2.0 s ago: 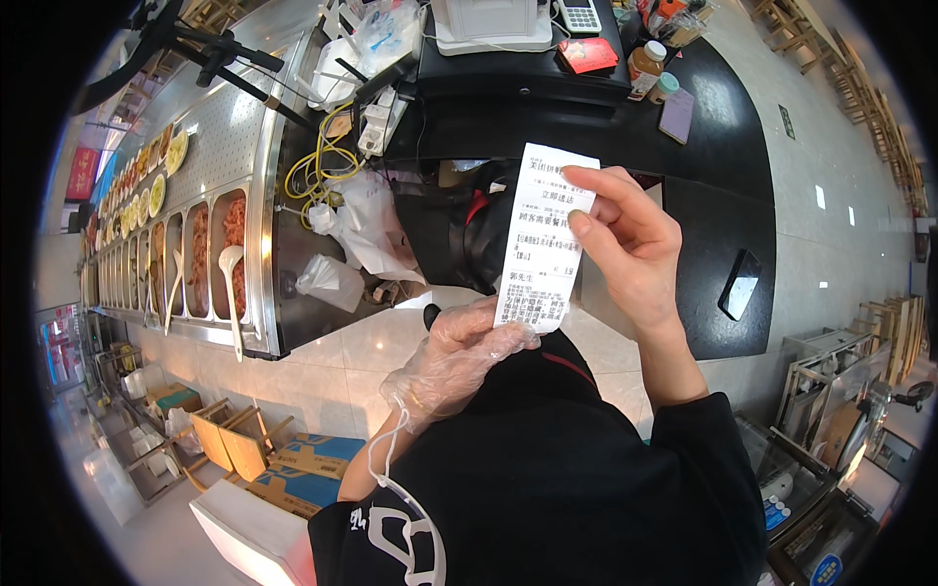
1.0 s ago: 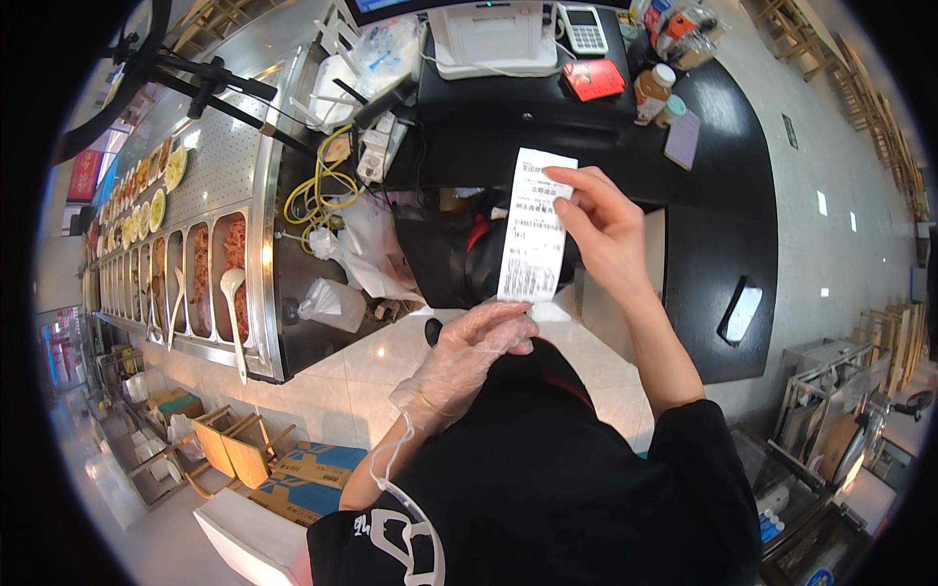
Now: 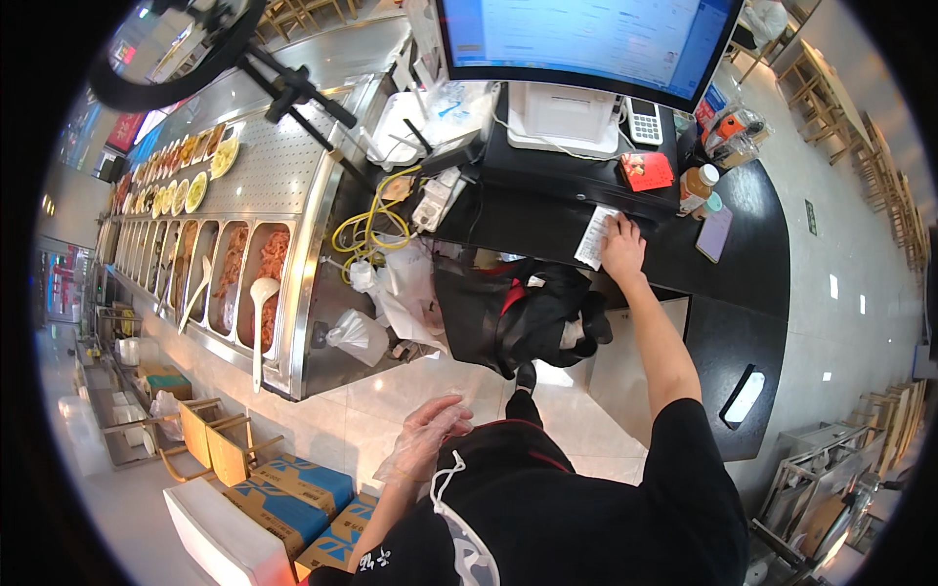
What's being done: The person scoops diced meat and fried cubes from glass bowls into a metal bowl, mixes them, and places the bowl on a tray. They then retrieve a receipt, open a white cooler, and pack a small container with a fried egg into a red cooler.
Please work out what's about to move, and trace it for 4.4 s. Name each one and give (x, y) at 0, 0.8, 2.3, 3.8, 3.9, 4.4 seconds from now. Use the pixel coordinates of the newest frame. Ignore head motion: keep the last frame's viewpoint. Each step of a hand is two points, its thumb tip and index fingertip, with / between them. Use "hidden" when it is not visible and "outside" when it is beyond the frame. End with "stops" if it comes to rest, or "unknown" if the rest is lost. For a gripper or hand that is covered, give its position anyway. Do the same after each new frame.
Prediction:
white foam cooler lid: (202, 542) (202, 542) (197, 561) outside outside outside
left hand: (455, 411)/(461, 401) (395, 450)/(400, 437) (255, 567)/(246, 578) outside stops
right hand: (605, 241)/(610, 218) (611, 245)/(617, 226) (156, 460)/(156, 464) (259, 573)/(256, 567) (263, 573)/(260, 567) (271, 584)/(273, 578)

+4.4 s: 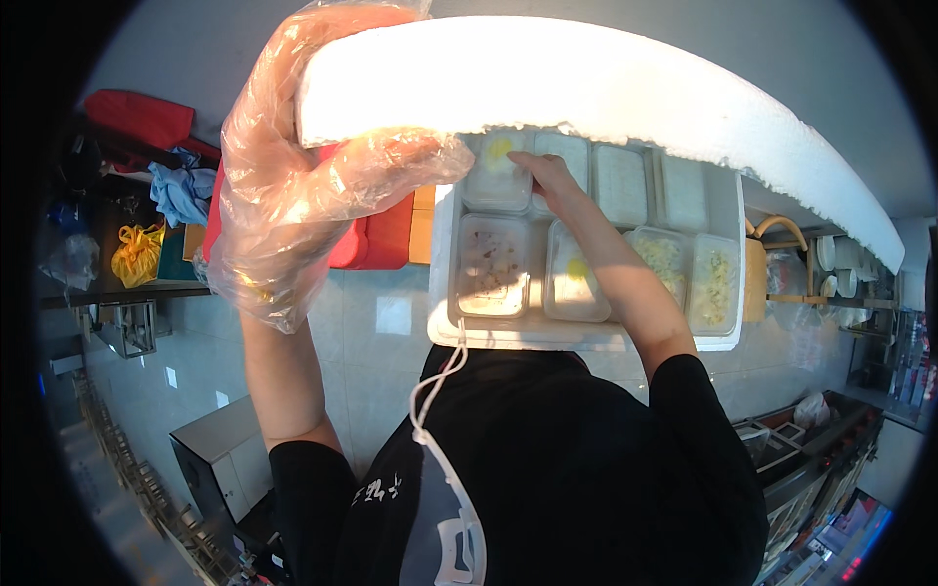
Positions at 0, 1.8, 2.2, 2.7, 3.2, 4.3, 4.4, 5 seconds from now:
white foam cooler lid: (594, 91) (604, 238) (603, 238) (576, 192) stops
clear rectangular container with fried egg: (498, 170) (626, 461) (628, 461) (563, 430) (175, 412) (147, 210) (149, 211) (131, 248)
red cooler lid: (300, 202) (300, 202) (300, 202) (300, 202) (300, 202) (353, 114) (377, 111) (328, 140)
round lidded plastic soup cup: hidden hidden hidden hidden hidden (367, 207) (394, 201) (334, 234)
left hand: (436, 147)/(395, 25) (458, 335)/(476, 302) (447, 331)/(460, 302) (478, 334)/(472, 296) (329, 375)/(358, 332) (159, 206)/(176, 184) (159, 208)/(175, 186) (176, 223)/(195, 200)
right hand: (511, 155)/(513, 166) (651, 462)/(643, 431) (656, 436)/(644, 402) (655, 357)/(653, 325) (416, 359)/(426, 327) (359, 184)/(365, 174) (382, 192)/(391, 181) (357, 204)/(361, 196)

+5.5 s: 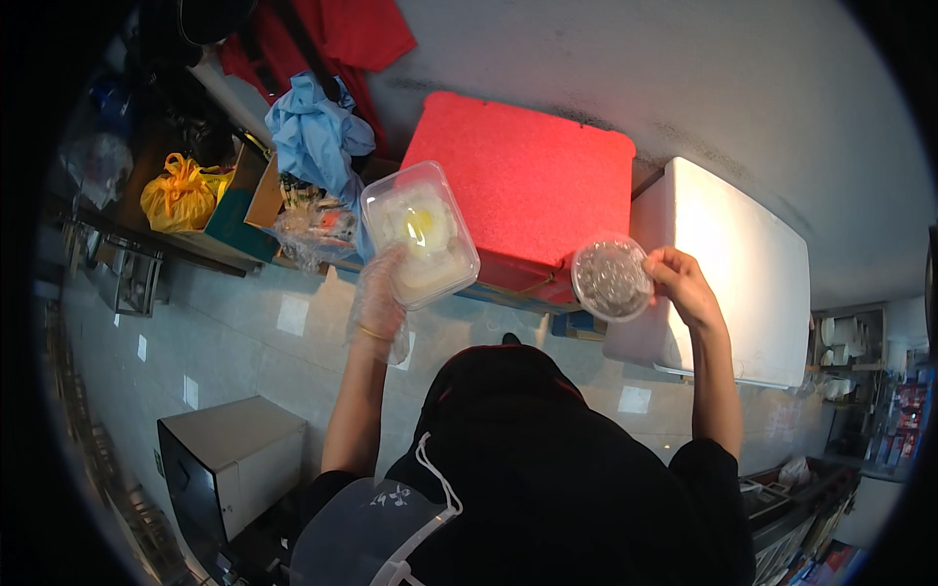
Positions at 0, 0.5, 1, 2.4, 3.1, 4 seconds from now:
clear rectangular container with fried egg: (419, 234) (369, 291) (312, 452) (211, 524) (201, 517) (200, 517)
round lidded plastic soup cup: (611, 277) (539, 207) (325, 305) (192, 474) stops
black smartphone: hidden hidden (179, 476) (179, 476) (191, 527) (195, 562)
left hand: (397, 247)/(407, 239) (376, 307)/(381, 289) (339, 446)/(339, 434) (235, 522)/(240, 518) (212, 505)/(227, 508) (278, 510)/(296, 504)
right hand: (646, 262)/(647, 269) (579, 184)/(579, 194) (347, 244)/(351, 248) (195, 450)/(187, 439) (199, 509)/(185, 512) (216, 546)/(222, 547)

